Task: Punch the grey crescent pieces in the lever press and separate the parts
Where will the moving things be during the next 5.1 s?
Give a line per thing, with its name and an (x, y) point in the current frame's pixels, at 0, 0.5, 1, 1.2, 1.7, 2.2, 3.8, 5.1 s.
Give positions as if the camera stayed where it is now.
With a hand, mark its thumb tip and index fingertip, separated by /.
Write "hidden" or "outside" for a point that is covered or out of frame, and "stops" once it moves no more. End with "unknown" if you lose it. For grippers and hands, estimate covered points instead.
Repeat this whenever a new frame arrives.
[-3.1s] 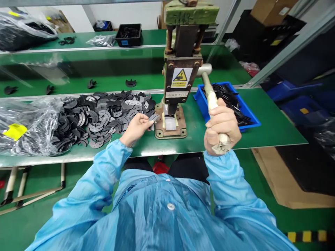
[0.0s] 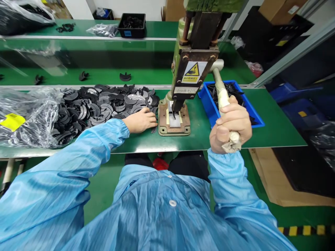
tape-wrapped press lever: (224, 99) (222, 98) (223, 99) (223, 99) (223, 99) (224, 99) (312, 33) (312, 33)
grey crescent piece: (174, 114) (174, 114) (174, 114) (174, 114) (174, 114) (174, 114) (172, 122) (173, 143)
grey crescent piece: hidden hidden hidden (149, 118) (162, 115) (165, 111) (163, 121) (169, 144)
left hand: (150, 125)/(158, 127) (151, 134)/(157, 131) (149, 132)/(154, 131) (150, 123)/(153, 119) (166, 113)/(161, 115) (170, 112)/(164, 113) (170, 120)/(163, 124) (174, 135)/(165, 138)
right hand: (219, 129)/(219, 128) (219, 129)/(219, 128) (220, 129)/(220, 128) (220, 129)/(220, 129) (219, 129)/(219, 129) (221, 130)/(219, 129) (188, 124)/(190, 116) (175, 146)/(173, 143)

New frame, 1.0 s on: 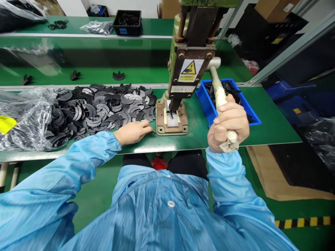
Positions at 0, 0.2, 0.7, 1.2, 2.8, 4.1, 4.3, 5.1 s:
tape-wrapped press lever: (221, 98) (221, 97) (221, 98) (222, 97) (311, 29) stops
grey crescent piece: (171, 114) (171, 114) (171, 114) (171, 114) (170, 121) (171, 143) (173, 139) (147, 73)
grey crescent piece: hidden (147, 118) (160, 115) (163, 111) (161, 121) (167, 144) (168, 141) (145, 73)
left hand: (147, 131)/(152, 131) (147, 123)/(151, 118) (164, 113)/(159, 115) (168, 111)/(162, 112) (167, 119)/(161, 124) (172, 135)/(163, 138) (175, 137)/(168, 138) (146, 68)/(144, 71)
right hand: (218, 129)/(218, 127) (218, 129)/(218, 128) (217, 128)/(217, 128) (218, 129)/(217, 128) (186, 123)/(188, 115) (173, 146)/(171, 143) (174, 144)/(172, 141) (196, 126)/(196, 122)

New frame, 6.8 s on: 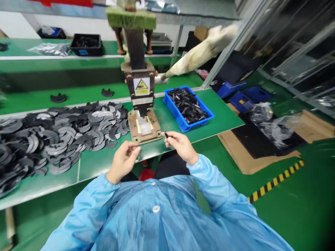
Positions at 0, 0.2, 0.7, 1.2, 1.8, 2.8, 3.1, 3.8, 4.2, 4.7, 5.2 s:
tape-wrapped press lever: (199, 55) (199, 55) (199, 55) (199, 55) (195, 65) (170, 103) stops
small black clip: (166, 136) (148, 152) (147, 156) (146, 152) (141, 119) hidden hidden hidden hidden hidden hidden
grey crescent piece: hidden hidden hidden hidden hidden hidden hidden hidden (133, 121) (139, 122) (140, 124)
left hand: (139, 148)/(139, 146) (146, 155)/(148, 146) (145, 162)/(148, 156) (147, 155)/(145, 151) (140, 121)/(141, 122) (115, 154)/(112, 143) (124, 160)/(121, 144) (132, 162)/(136, 158) (137, 118)/(131, 121) (143, 119)/(138, 119) (142, 120)/(141, 119)
right hand: (167, 137)/(164, 134) (152, 153)/(152, 151) (151, 152)/(153, 154) (149, 152)/(148, 147) (197, 55)/(189, 61) (172, 128)/(174, 130) stops

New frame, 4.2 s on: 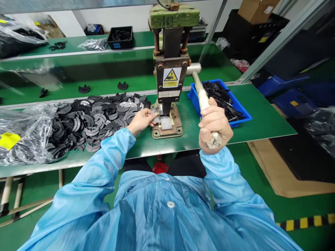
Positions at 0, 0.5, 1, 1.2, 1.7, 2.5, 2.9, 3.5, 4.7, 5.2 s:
tape-wrapped press lever: (204, 101) (205, 100) (202, 99) (204, 101) (203, 99) (203, 100) (203, 100) (203, 99) (218, 92) (257, 34)
grey crescent piece: (155, 116) (161, 117) (162, 119) (164, 117) (164, 117) (164, 117) (164, 117) (164, 117) (164, 117) (164, 131)
grey crescent piece: hidden hidden hidden hidden hidden (147, 115) (155, 116) (157, 115) (156, 119) (148, 137)
left hand: (159, 113)/(153, 116) (165, 115)/(160, 114) (164, 115)/(163, 114) (149, 117)/(149, 115) (139, 130)/(139, 120) (149, 118)/(144, 115) (160, 119)/(156, 114) (161, 115)/(157, 114) (159, 114)/(155, 118) (152, 131)/(145, 138)
right hand: (200, 129)/(203, 131) (202, 130)/(203, 131) (200, 129)/(203, 132) (200, 128)/(203, 131) (200, 130)/(203, 131) (201, 129)/(203, 131) (200, 129)/(203, 131) (202, 128)/(203, 131) (218, 110)/(228, 89) (158, 138)/(161, 131)

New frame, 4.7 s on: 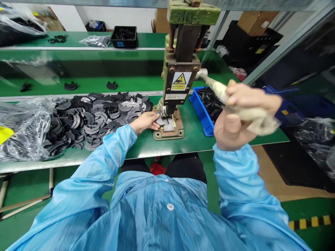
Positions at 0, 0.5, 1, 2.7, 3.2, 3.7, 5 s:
tape-wrapped press lever: (230, 99) (270, 50) stops
grey crescent piece: (167, 119) (166, 132) (163, 141) (142, 80) (144, 85) stops
grey crescent piece: (159, 120) (148, 143) (148, 148) (141, 80) (143, 86) stops
small black clip: hidden hidden hidden hidden hidden (234, 117) (178, 152)
left hand: (162, 115)/(158, 119) (158, 133)/(149, 139) (163, 137)/(153, 143) (147, 79)/(145, 81) (140, 97)/(138, 105) (150, 139)/(146, 145) (174, 158)/(176, 151)
right hand: (231, 116)/(241, 96) (163, 140)/(165, 133) (160, 145)/(161, 143) (194, 132)/(193, 127) (193, 136)/(192, 131) (234, 116)/(237, 115) (178, 156)/(180, 147)

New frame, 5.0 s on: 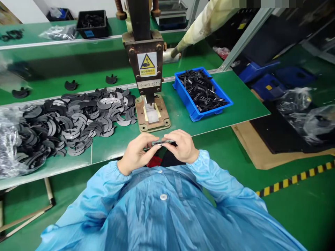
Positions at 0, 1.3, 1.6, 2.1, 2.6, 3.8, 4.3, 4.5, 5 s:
tape-wrapped press lever: (209, 20) (206, 63) (186, 86) (183, 85) (183, 85) (185, 88) stops
small black clip: (163, 142) (151, 108) (151, 108) hidden hidden hidden hidden hidden hidden
grey crescent piece: hidden hidden hidden hidden hidden (132, 140) (133, 133) (130, 122) (142, 107)
left hand: (159, 148)/(160, 140) (148, 110)/(151, 111) (148, 110)/(150, 111) (122, 143)/(122, 139) (102, 131)/(92, 118) (125, 139)/(131, 138) (128, 134)/(131, 128) (132, 121)/(129, 117) (145, 107)/(138, 110)
right hand: (164, 145)/(164, 136) (201, 56)/(205, 65) (182, 115)/(188, 120) (180, 119)/(186, 119) stops

